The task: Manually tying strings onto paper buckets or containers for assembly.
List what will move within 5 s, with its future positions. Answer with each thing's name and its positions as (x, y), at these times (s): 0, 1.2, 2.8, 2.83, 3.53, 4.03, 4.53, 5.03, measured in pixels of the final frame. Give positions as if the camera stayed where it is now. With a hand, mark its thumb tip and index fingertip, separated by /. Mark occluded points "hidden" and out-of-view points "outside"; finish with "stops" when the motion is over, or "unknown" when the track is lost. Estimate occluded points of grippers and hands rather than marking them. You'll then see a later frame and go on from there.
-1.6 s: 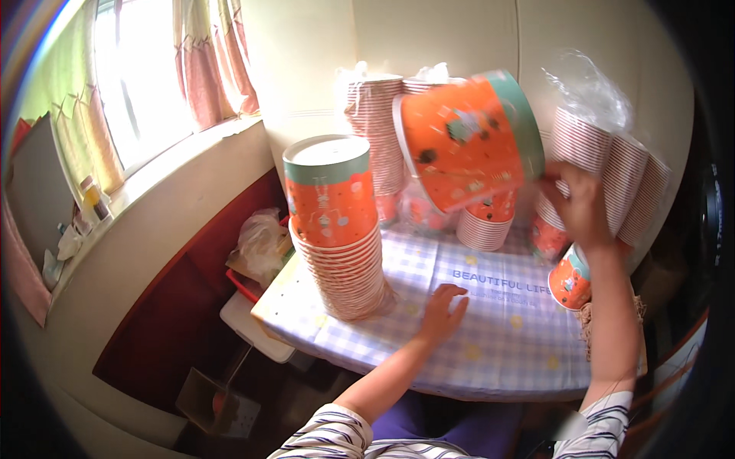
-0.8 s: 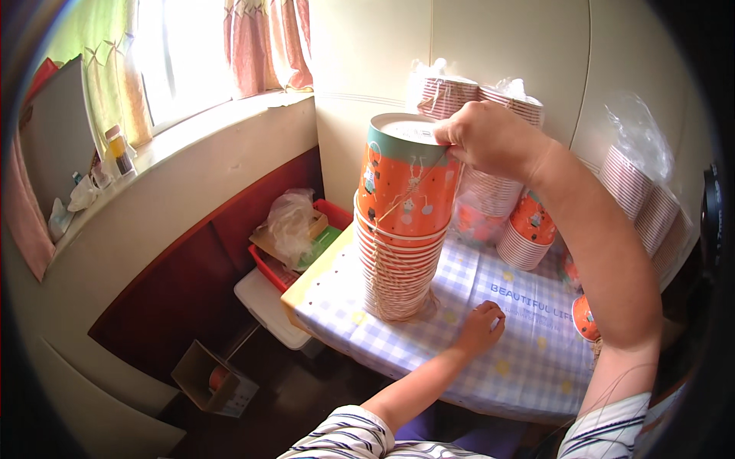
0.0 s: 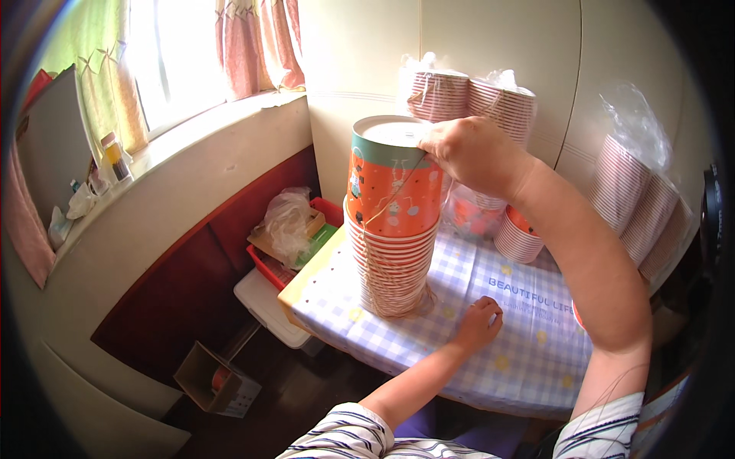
orange paper bucket with green base band: (396, 178) (420, 185) stops
orange paper bucket with white inside: (578, 314) (602, 296) (544, 304) (541, 304) (541, 312) stops
left hand: (499, 315)/(498, 313) (489, 318)/(489, 316) (499, 282)/(503, 279) (498, 282)/(501, 280) (499, 279)/(495, 284) (495, 276)/(492, 284) (496, 275)/(493, 283) (333, 259)/(342, 254)
right hand: (438, 148)/(430, 151) (599, 294)/(611, 284) (568, 303)/(564, 312) (567, 303)/(563, 312) (565, 303)/(563, 307) (564, 303)/(562, 306) (569, 303)/(566, 306) (521, 305)/(513, 301)

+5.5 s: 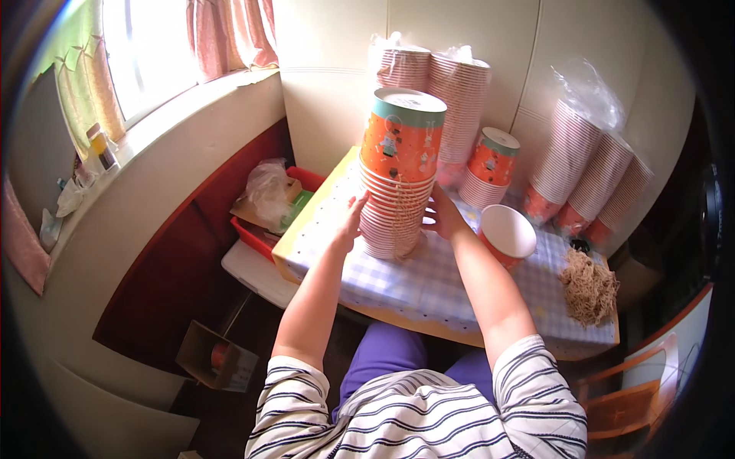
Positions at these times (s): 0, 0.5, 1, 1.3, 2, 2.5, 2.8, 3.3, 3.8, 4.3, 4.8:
stack of nested orange paper buckets with strings: (393, 213) (393, 213) (393, 213) (393, 213) (393, 213) (406, 209) stops
left hand: (365, 191)/(353, 194) (356, 201)/(349, 205) (354, 207)/(348, 211) (355, 209)/(347, 213) (337, 176)/(330, 167) (368, 161)/(355, 148) (374, 168)/(351, 152) (377, 177)/(351, 158) (384, 187)/(354, 166) stops
right hand: (436, 180)/(418, 186) (445, 192)/(430, 202) (459, 188)/(445, 198) (460, 182)/(449, 189) (456, 122)/(456, 118) (438, 102)/(429, 97) (438, 105)/(425, 102) (437, 102)/(429, 100) (435, 109)/(436, 104) (414, 132)/(425, 109) (413, 138)/(427, 112)

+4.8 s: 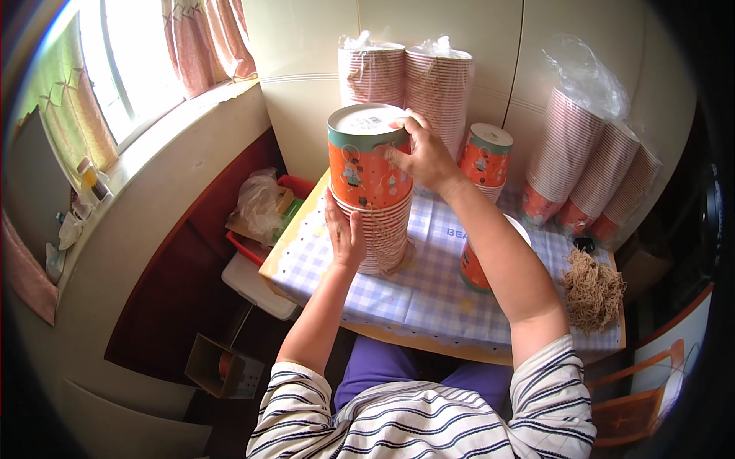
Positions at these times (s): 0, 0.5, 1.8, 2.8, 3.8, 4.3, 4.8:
right hand: (379, 153)/(396, 120) (380, 156)/(396, 124) (387, 164)/(409, 118) (396, 221)/(406, 179) (396, 182)/(419, 132) (383, 157)/(388, 141) (384, 151)/(389, 141)

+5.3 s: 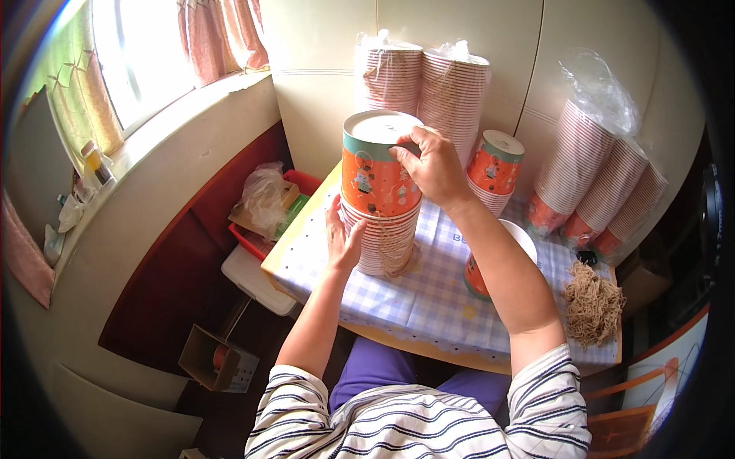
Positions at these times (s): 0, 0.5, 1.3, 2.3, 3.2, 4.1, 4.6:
piece of tan twine: hidden hidden hidden hidden (629, 204) (509, 292) (504, 300)
left hand: (367, 220)/(337, 195) (367, 220)/(337, 197) (418, 311)/(421, 301) (436, 290)/(438, 284) (440, 293)/(443, 288) (505, 297)/(502, 301) (498, 304)/(499, 302)
right hand: (396, 150)/(401, 140) (396, 157)/(402, 146) (560, 289)/(562, 290) (569, 319)/(569, 318) (647, 139)/(644, 140) (516, 301)/(515, 292) (508, 306)/(513, 298)

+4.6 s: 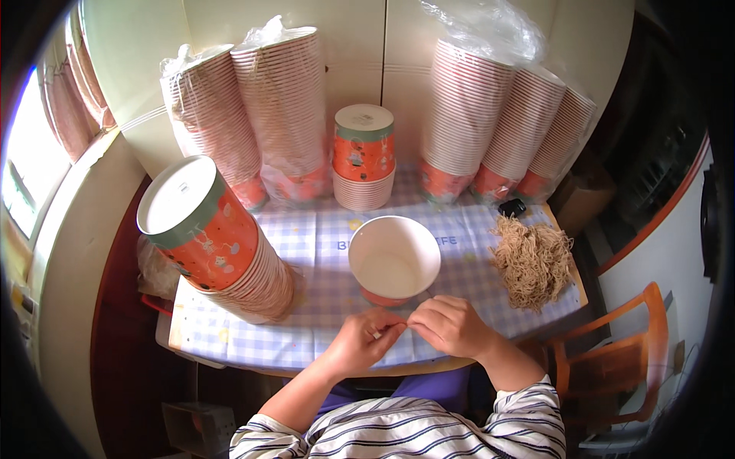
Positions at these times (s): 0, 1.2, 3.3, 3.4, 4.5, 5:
piece of tan twine: (407, 322) (359, 226) (371, 319) (372, 319) (373, 320) (379, 319)
left hand: (401, 327)/(403, 323) (343, 231)/(347, 226) (359, 317)/(365, 320) (360, 318)/(365, 320) (372, 335)/(374, 329) (371, 329)/(373, 311)
right hand: (414, 327)/(415, 321) (375, 235)/(374, 237) (379, 332)/(376, 327) (379, 330)/(376, 325) (378, 329)/(380, 324) (381, 333)/(384, 330)

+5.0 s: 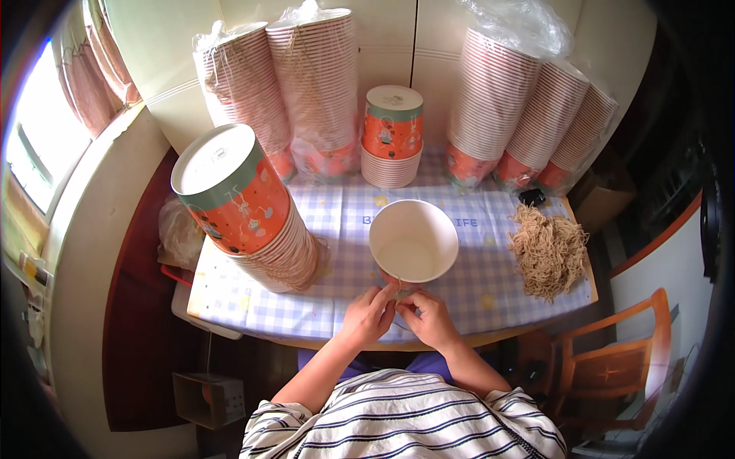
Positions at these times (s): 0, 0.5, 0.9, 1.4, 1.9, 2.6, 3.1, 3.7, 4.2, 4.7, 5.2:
right hand: (400, 307)/(403, 303) (404, 300)/(404, 294) (399, 293)/(401, 289) (397, 289)/(397, 284) (397, 288)/(391, 284) (397, 288)/(392, 288) (400, 287)/(396, 286) (400, 286)/(395, 284) stops

